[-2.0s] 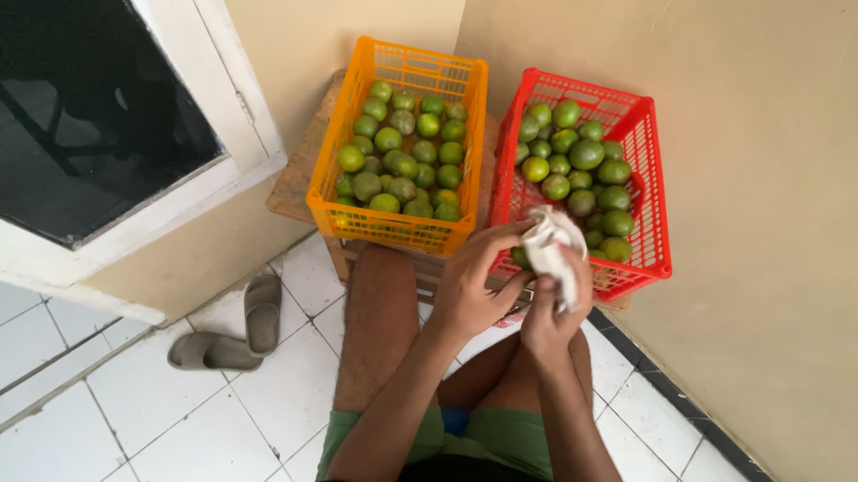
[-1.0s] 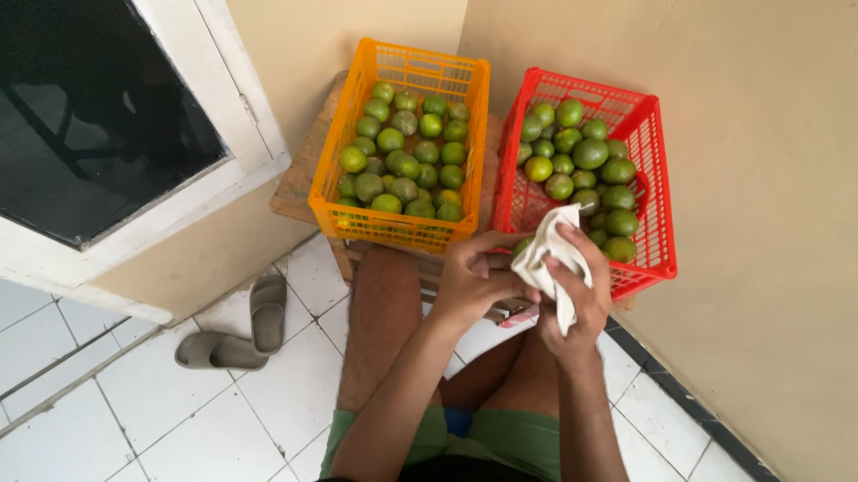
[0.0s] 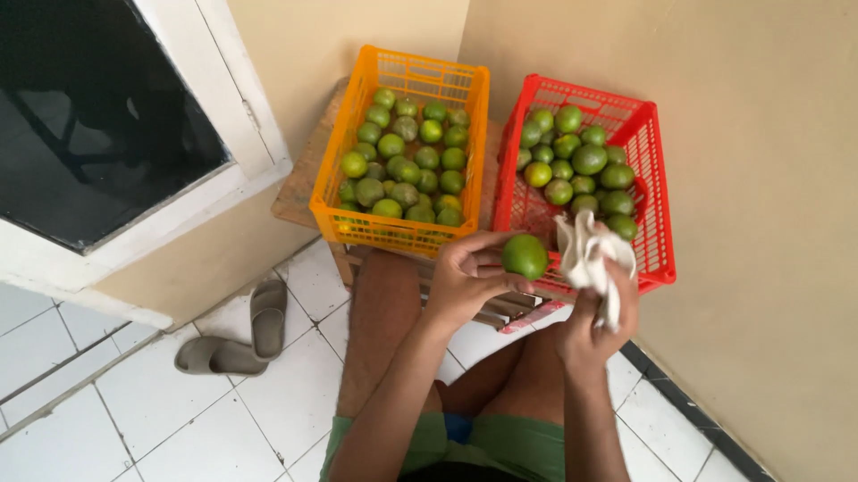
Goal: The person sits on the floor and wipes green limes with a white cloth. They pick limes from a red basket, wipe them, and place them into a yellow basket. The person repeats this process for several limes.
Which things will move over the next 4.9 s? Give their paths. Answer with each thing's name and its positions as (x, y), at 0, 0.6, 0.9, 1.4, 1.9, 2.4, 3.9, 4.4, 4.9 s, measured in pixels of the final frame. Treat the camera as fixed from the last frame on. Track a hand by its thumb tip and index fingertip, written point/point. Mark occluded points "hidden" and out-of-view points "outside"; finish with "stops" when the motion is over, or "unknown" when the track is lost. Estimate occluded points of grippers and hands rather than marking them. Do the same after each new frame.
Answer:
white cloth: (593, 260) (585, 252) (584, 250) (567, 260) (538, 251) (503, 238) (516, 284) (474, 248) (517, 266)
green lime: (524, 256) (536, 258) (538, 261) (564, 280) (535, 289) (573, 262) (543, 259) (540, 275) (540, 269)
left hand: (537, 292)/(523, 236) (537, 288)/(523, 237) (536, 291)/(527, 236) (538, 279)/(544, 254) (533, 271)/(542, 263) (513, 258)/(498, 223) (514, 289)/(542, 271) (475, 257)/(479, 218) (515, 272)/(528, 231)
right hand: (597, 280)/(609, 259) (590, 278)/(595, 252) (591, 269)/(598, 240) (532, 299)/(572, 252) (523, 323)/(534, 252) (545, 275)/(596, 225) (528, 273)/(557, 242) (518, 286)/(551, 247) (518, 275)/(545, 248)

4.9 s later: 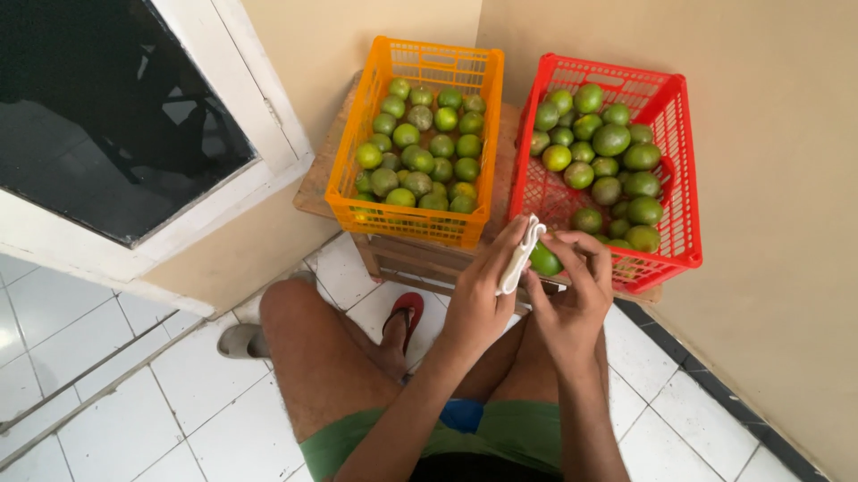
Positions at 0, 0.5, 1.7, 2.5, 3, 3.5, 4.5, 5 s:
white cloth: (520, 254) (533, 262) (512, 274) (490, 271) (492, 262) (532, 259) (511, 263) (561, 248)
green lime: (544, 257) (548, 266) (548, 259) (518, 264) (502, 256) (500, 255) (506, 257) (509, 259)
left hand: (520, 261)/(529, 218) (529, 274)/(543, 231) (513, 265)/(536, 279) (527, 266)/(524, 259) (505, 268)/(479, 213) (502, 279)/(495, 230) (502, 279)/(499, 239) (518, 280)/(508, 234)
right hand: (522, 264)/(548, 236) (528, 280)/(558, 244) (549, 284)/(566, 240) (507, 287)/(532, 245) (532, 268)/(529, 230) (513, 272)/(538, 237) (500, 273)/(512, 249) (557, 256)/(560, 238)

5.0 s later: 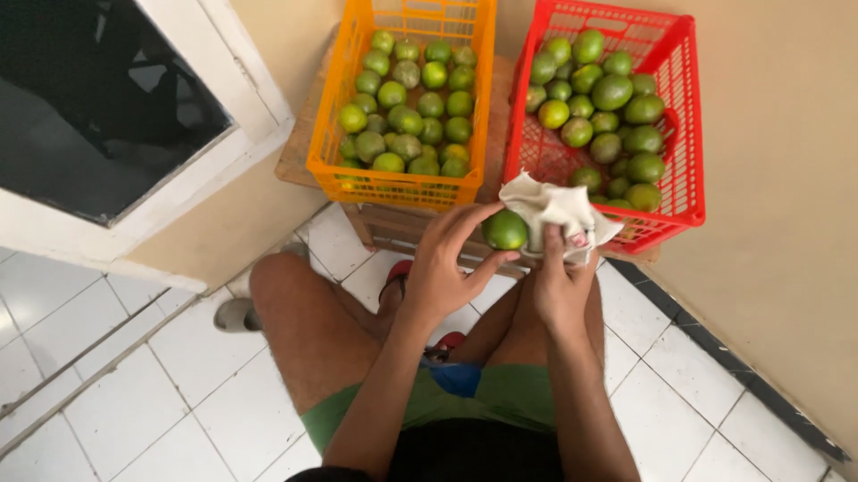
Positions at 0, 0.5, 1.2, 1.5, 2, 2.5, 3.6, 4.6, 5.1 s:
white cloth: (560, 217) (549, 221) (559, 217) (560, 237) (558, 221) (533, 227) (549, 225) (536, 225) (522, 246)
green lime: (505, 230) (491, 227) (483, 226) (489, 229) (505, 234) hidden (524, 238) (501, 229) (497, 242)
left hand: (515, 253)/(504, 204) (500, 248)/(484, 204) (502, 250)/(479, 202) (506, 253)/(483, 205) (518, 260)/(504, 208) (526, 260)/(527, 210) (528, 263)/(513, 218) (502, 252)/(485, 212) (516, 268)/(499, 233)
right hand: (555, 226)/(559, 206) (535, 233)/(608, 195) (544, 240)/(562, 223) (566, 245)/(574, 218) (556, 238)/(570, 220) (556, 244)/(537, 205) (533, 247)/(548, 223) (538, 243)/(535, 214) (490, 257)/(512, 223)

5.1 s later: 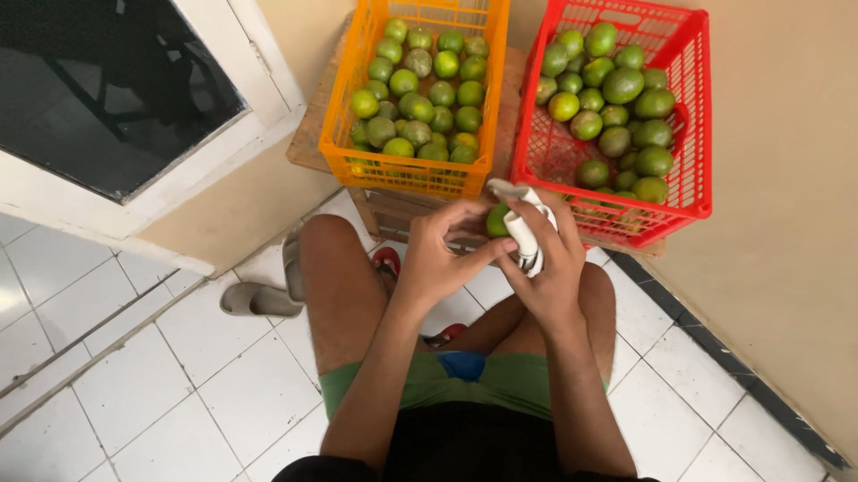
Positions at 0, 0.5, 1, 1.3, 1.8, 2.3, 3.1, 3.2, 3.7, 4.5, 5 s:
white cloth: (524, 225) (524, 210) (563, 223) (540, 223) (530, 215) (539, 216) (510, 204) (543, 221) (533, 201) (510, 173) (520, 186)
green lime: (500, 220) (548, 217) (608, 213) (582, 208) (567, 195) (559, 196) (548, 196) (546, 203) (540, 231) (566, 191) (568, 220)
left hand: (518, 245)/(502, 211) (528, 216)/(526, 233) (575, 258)/(585, 212) (552, 229)/(556, 190) (544, 231)/(549, 188) (522, 215)/(557, 187) (515, 231)/(513, 189) (534, 225)/(551, 187) (515, 219)/(541, 175) (522, 222)/(534, 211) (518, 242)/(531, 226)
right hand: (493, 235)/(515, 202) (520, 241)/(561, 198) (592, 238)/(636, 197) (591, 227)/(605, 195) (548, 203)/(585, 177) (538, 208)/(560, 175) (521, 219)/(556, 176) (535, 215)/(557, 174) (528, 253)/(572, 199) (544, 207)/(582, 180) (555, 245)/(633, 190)

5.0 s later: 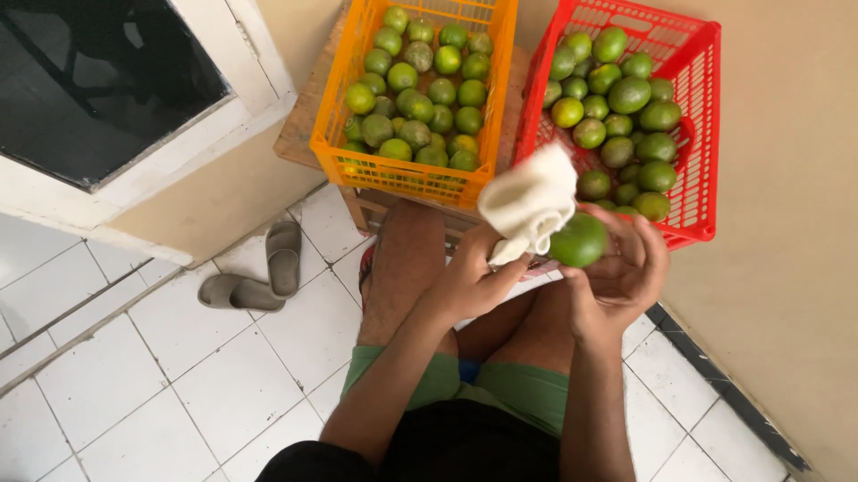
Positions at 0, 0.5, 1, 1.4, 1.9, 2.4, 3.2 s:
white cloth: (528, 201) (586, 262) (462, 238) (330, 199) (339, 191) (519, 92) (557, 104)
green lime: (578, 240) (574, 211) (570, 180) (449, 109) (453, 121) (453, 121) hidden
left hand: (523, 259)/(538, 243) (546, 261)/(586, 239) (442, 265)/(458, 253) (342, 221)/(330, 196) (356, 226)/(337, 193) (525, 140)/(496, 83) (512, 98)/(529, 93)
right hand: (564, 266)/(649, 213) (559, 255)/(602, 210) (578, 200)/(611, 155) (450, 128)/(434, 93) (469, 137)/(453, 112) (523, 142)/(583, 76) (597, 124)/(593, 114)

